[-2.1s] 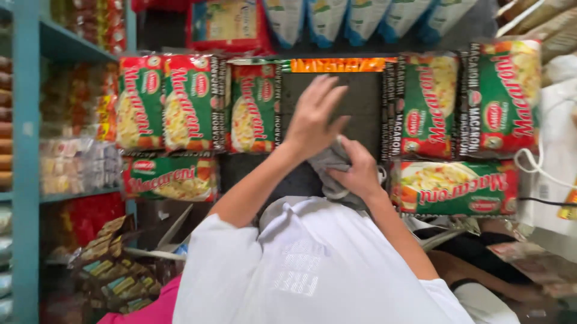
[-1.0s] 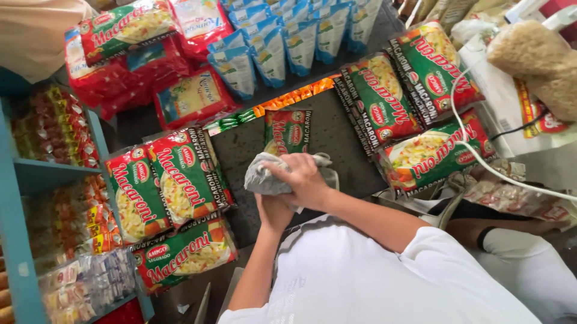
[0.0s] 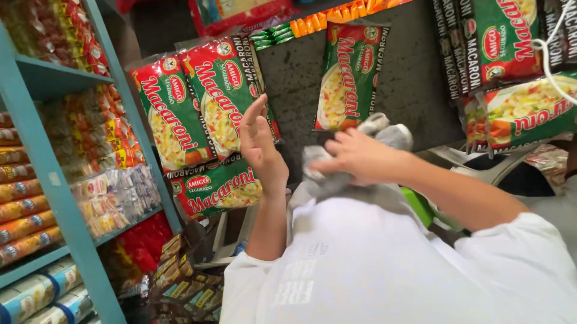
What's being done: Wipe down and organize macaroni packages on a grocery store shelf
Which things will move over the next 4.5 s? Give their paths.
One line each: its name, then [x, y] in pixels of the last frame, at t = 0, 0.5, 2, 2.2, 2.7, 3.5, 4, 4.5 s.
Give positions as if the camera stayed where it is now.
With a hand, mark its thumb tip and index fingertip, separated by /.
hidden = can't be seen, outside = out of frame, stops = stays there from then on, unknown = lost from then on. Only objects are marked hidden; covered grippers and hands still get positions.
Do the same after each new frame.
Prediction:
gray cleaning cloth: [356, 160] [375, 97] [401, 117] [402, 116] [405, 104] [323, 56] [362, 115] [343, 109]
green and red macaroni package: [352, 76] [362, 58] [373, 75] [383, 58] [353, 75] [329, 95] [342, 64] [342, 54]
left hand: [262, 120]/[259, 101] [368, 143]/[366, 115] [380, 131]/[386, 119] [364, 118]/[373, 98] [359, 129]/[346, 102] [324, 128]/[318, 111] [318, 129]/[309, 118] [318, 126]/[319, 121]
right hand: [353, 173]/[316, 152] [376, 122]/[382, 79] [395, 127]/[435, 97] [396, 126]/[437, 98] [404, 110]/[443, 75] [319, 79]/[322, 29] [347, 136]/[349, 94] [336, 120]/[337, 74]

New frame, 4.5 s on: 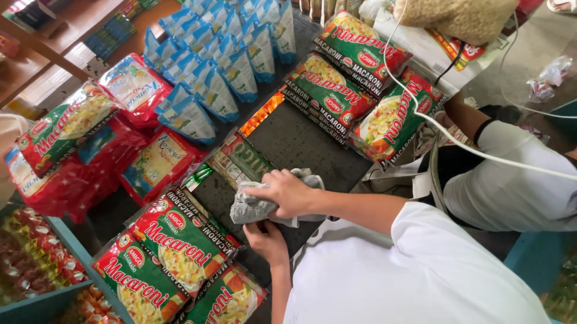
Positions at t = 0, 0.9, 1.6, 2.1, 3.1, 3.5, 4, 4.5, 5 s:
gray cleaning cloth: [269, 198] [246, 199] [304, 172] [320, 161] [320, 161] [320, 161] [308, 160] [308, 171] [300, 168]
green and red macaroni package: [243, 167] [238, 168] [256, 175] [247, 168] [341, 94] [339, 91] stops
left hand: [262, 220]/[259, 216] [264, 227]/[262, 222] [272, 210]/[243, 208] [264, 197]/[247, 191] [330, 85]/[303, 82] [322, 98]/[283, 88] [207, 224]/[169, 229] [240, 210]/[223, 206] [303, 202]/[291, 185]
right hand: [270, 208]/[248, 179] [246, 206]/[214, 191] [292, 182]/[287, 142] [263, 195]/[248, 176] [372, 97]/[376, 88] [355, 114]/[358, 87] [290, 186]/[292, 138] [304, 181]/[299, 158] [309, 189]/[298, 178]

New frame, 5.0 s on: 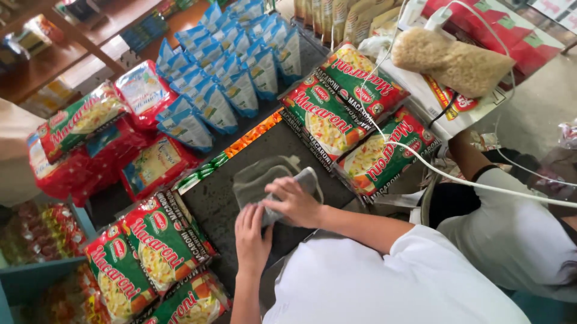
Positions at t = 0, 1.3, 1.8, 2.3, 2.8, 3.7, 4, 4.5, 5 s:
gray cleaning cloth: [273, 187] [270, 196] [272, 185] [261, 209] [255, 219] [253, 199] [255, 199] [264, 185] [251, 200]
left hand: [268, 221]/[257, 204] [277, 230]/[266, 216] [256, 198]/[235, 194] [242, 200]/[232, 201] [245, 208]/[225, 183] [222, 201]/[225, 190] [207, 207]/[233, 187] [246, 201]/[230, 189] [226, 221]/[212, 197]
right hand: [278, 209]/[267, 198] [274, 205]/[276, 200] [257, 196]/[266, 186] [250, 195]/[260, 191] [261, 225]/[233, 183] [257, 174]/[252, 185] [257, 182]/[257, 171] [274, 172]/[269, 163] [281, 222]/[267, 198]

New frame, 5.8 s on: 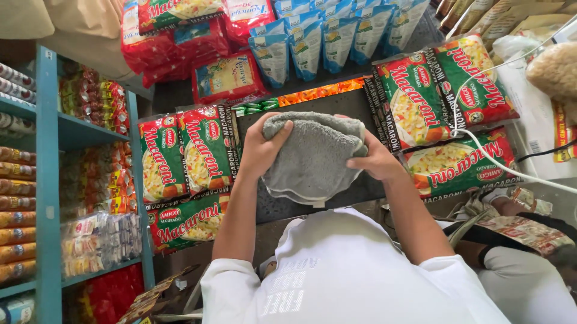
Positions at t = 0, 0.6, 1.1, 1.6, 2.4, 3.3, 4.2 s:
gray cleaning cloth: [312, 156] [337, 145] [351, 158] [315, 151] [315, 150] [305, 142] [300, 163]
left hand: [292, 125]/[290, 117] [304, 132]/[299, 111] [325, 174]/[324, 132] [301, 156]/[293, 158] [301, 176]/[302, 169] [288, 156]/[282, 150] [294, 140]/[273, 136]
right hand: [351, 164]/[340, 122] [354, 144]/[357, 117] [341, 147]/[331, 111] [323, 182]/[309, 148] [322, 166]/[327, 163] [298, 154]/[302, 145] [306, 141]/[302, 140]

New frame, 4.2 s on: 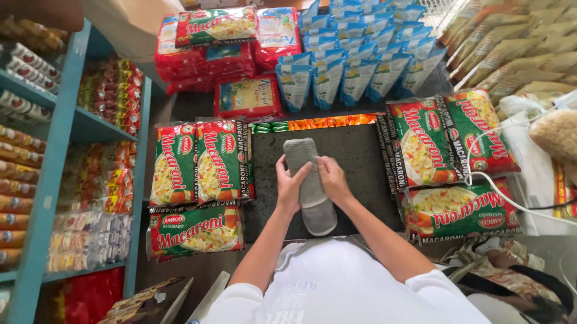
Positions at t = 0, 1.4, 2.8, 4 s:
gray cleaning cloth: [309, 184] [351, 173] [357, 169] [325, 157]
green and red macaroni package: [223, 160] [223, 158] [312, 173] [311, 181]
left hand: [309, 162]/[287, 155] [249, 200]/[241, 166] [325, 225]/[323, 210] [305, 221]/[285, 178]
right hand: [317, 164]/[313, 163] [340, 192]/[351, 154] [347, 168]/[369, 152] [324, 179]/[318, 149]

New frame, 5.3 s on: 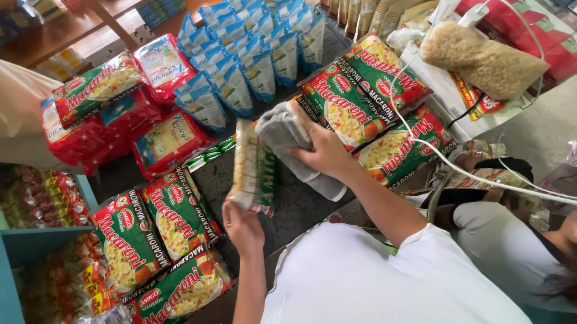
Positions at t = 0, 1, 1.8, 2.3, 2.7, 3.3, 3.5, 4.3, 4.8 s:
gray cleaning cloth: [296, 147] [287, 177] [288, 182] [288, 182] [288, 182] [288, 182] [288, 182] [256, 200] [254, 188]
green and red macaroni package: [254, 167] [225, 201] [372, 192] [422, 154] [412, 149] [403, 148] stops
left hand: [240, 201]/[242, 191] [215, 213]/[199, 212] [339, 219]/[349, 220] [386, 194]/[394, 189] [387, 188]/[405, 173] [368, 202]/[379, 179] [278, 208]/[288, 198] [268, 230]/[260, 223] [241, 217]/[220, 213]
right hand: [287, 153]/[294, 110] [272, 174]/[268, 144] [377, 151]/[353, 147] [467, 131]/[449, 125] [448, 123]/[439, 115] [387, 140]/[401, 120] [336, 176]/[336, 169] [262, 213]/[260, 208] [249, 210]/[235, 202]

